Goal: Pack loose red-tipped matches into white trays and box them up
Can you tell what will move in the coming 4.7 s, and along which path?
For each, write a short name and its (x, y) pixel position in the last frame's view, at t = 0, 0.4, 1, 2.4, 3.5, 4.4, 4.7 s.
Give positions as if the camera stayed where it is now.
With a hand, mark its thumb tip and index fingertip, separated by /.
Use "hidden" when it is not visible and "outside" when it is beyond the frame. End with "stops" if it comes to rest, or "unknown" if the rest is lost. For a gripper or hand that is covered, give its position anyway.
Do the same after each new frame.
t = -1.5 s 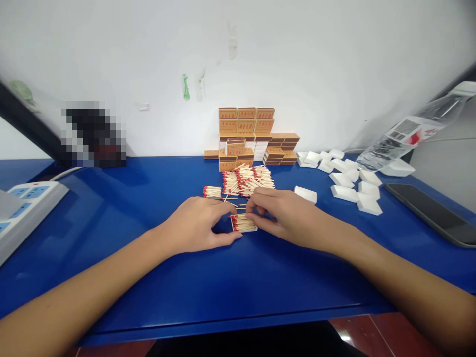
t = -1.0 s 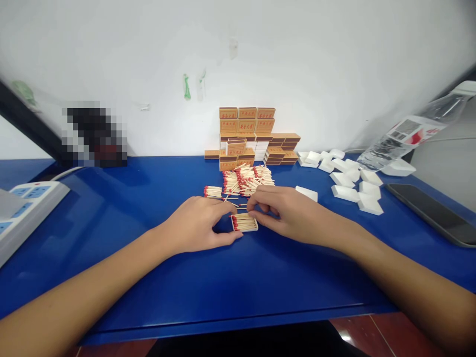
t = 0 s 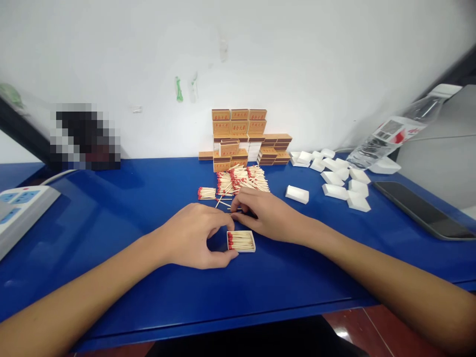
white matchbox tray: (241, 241) (238, 232) (236, 224) (235, 213) stops
orange matchbox sleeve: hidden hidden hidden (280, 151) (231, 192) (219, 181) (222, 185)
left hand: (233, 252)/(231, 238) (232, 243)/(229, 230) (231, 233)/(225, 222) (230, 224)/(226, 212) (225, 203)/(226, 183) (218, 192)/(214, 175) (221, 194)/(218, 178)
right hand: (235, 215)/(237, 217) (244, 208)/(248, 212) (240, 216)/(243, 220) (272, 151)/(284, 160) (237, 191)/(246, 205) (238, 204)/(240, 209) (241, 202)/(238, 207)

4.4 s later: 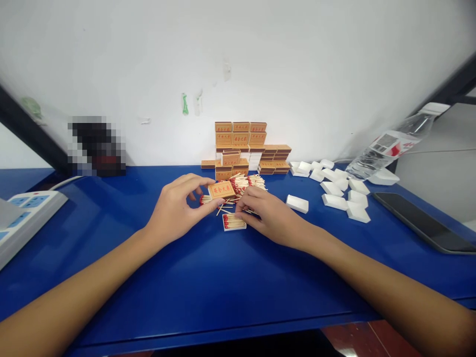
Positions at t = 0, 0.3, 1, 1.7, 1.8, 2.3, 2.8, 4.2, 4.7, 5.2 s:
white matchbox tray: (234, 222) (234, 222) (234, 222) (248, 198) (248, 200) (247, 198) (246, 194) hidden hidden hidden
orange matchbox sleeve: (222, 189) (225, 194) (222, 188) (221, 195) (223, 198) (225, 198) (223, 194) (188, 164) (196, 163) (196, 163)
left hand: (220, 200)/(217, 184) (223, 202)/(220, 186) (221, 199)/(217, 183) (219, 204)/(219, 188) (220, 206)/(221, 190) (221, 208)/(223, 190) (221, 205)/(220, 187) (187, 168)/(184, 163) (189, 167)/(185, 163) (200, 182)/(199, 186)
right hand: (240, 213)/(241, 217) (243, 210)/(239, 215) (245, 213)/(235, 217) (254, 209)/(251, 197) (254, 210)/(251, 197) (252, 207)/(248, 195) (249, 201)/(245, 190) (250, 201)/(244, 204) (272, 180)/(271, 185) (294, 183)/(297, 184)

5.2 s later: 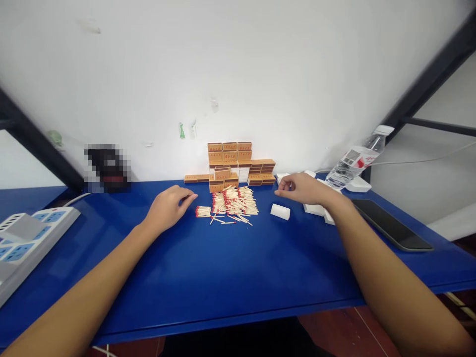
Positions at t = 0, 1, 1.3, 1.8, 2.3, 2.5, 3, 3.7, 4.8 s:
white matchbox tray: (280, 211) (236, 239) (235, 237) (234, 235) (234, 235) (234, 235) (230, 238) (236, 250) (226, 219)
a few red-tipped matches: (245, 221) (245, 221) (243, 222) (237, 230) (236, 234) (236, 236) (232, 242) hidden hidden
left hand: (196, 196)/(196, 200) (231, 244)/(229, 232) (230, 244)/(226, 234) (230, 243)/(225, 233) (231, 242)/(225, 233) (231, 243)/(226, 233) (234, 245)/(229, 235) (231, 258)/(223, 251) (221, 226)/(218, 217)
right hand: (277, 194)/(281, 195) (243, 222)/(249, 220) (244, 219)/(248, 223) (242, 227)/(245, 231) (246, 231)/(250, 231) (244, 231)/(248, 235) (234, 239)/(236, 244) (231, 232)/(231, 229) (232, 209)/(232, 214)

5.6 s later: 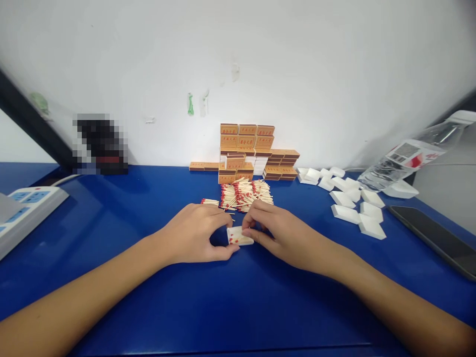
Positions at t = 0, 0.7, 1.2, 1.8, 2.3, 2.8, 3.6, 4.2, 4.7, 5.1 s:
white matchbox tray: (239, 236) (239, 240) (239, 240) (239, 238) (239, 236) (234, 234) (215, 241) stops
small bundle of red-tipped matches: (210, 202) (210, 202) (210, 202) (210, 202) (210, 202) (210, 202) (208, 208) (216, 209) (212, 233) (214, 241)
a few red-tipped matches: hidden (227, 217) (227, 217) (237, 219) (245, 219) (235, 233) hidden hidden hidden hidden
left hand: (235, 246)/(228, 234) (218, 213)/(205, 217) (212, 214)/(217, 216) (234, 253)/(230, 231) (233, 246)/(227, 235) (231, 243)/(222, 232) (207, 251)/(203, 243) (207, 251)/(204, 241) (211, 250)/(203, 242) (212, 250)/(207, 241)
right hand: (247, 229)/(248, 233) (244, 220)/(244, 223) (233, 217)/(238, 221) (243, 219)/(246, 222) (252, 221)/(257, 228) (244, 231)/(245, 237) (206, 213)/(212, 208) (217, 211)/(227, 213) (215, 239)/(226, 239) (225, 235)/(227, 239)

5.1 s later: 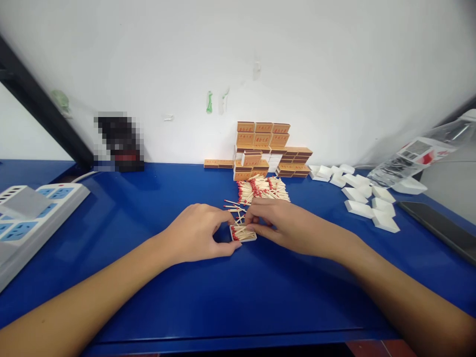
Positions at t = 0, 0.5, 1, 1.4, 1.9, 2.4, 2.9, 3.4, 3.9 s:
left hand: (238, 242)/(231, 233) (239, 244)/(238, 223) (242, 243)/(234, 230) (248, 252)/(237, 230) (238, 229)/(229, 228) (238, 216)/(229, 220) (237, 208)/(230, 211) (236, 204)/(229, 207) (236, 202)/(229, 205)
right hand: (250, 227)/(252, 231) (248, 231)/(244, 235) (245, 226)/(248, 232) (242, 242)/(250, 238) (245, 243)/(244, 242) (256, 221)/(257, 225) (256, 214)/(255, 217) (242, 229)/(238, 232) (244, 227)/(244, 228)

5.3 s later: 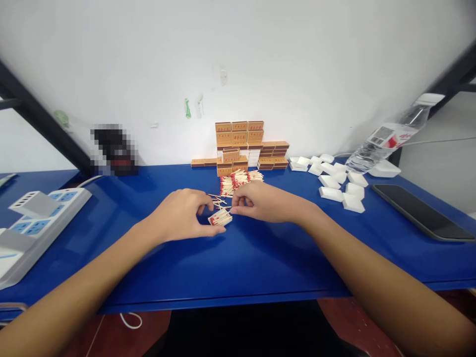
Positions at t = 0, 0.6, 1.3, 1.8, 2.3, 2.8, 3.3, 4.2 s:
left hand: (226, 228)/(209, 216) (218, 227)/(215, 217) (215, 226)/(215, 216) stops
right hand: (233, 210)/(237, 213) (233, 221)/(231, 219) (229, 215)/(228, 220) (230, 215)/(230, 220) (229, 214)/(231, 219) (224, 217)/(226, 218) (226, 215)/(227, 220) (226, 214)/(227, 218)

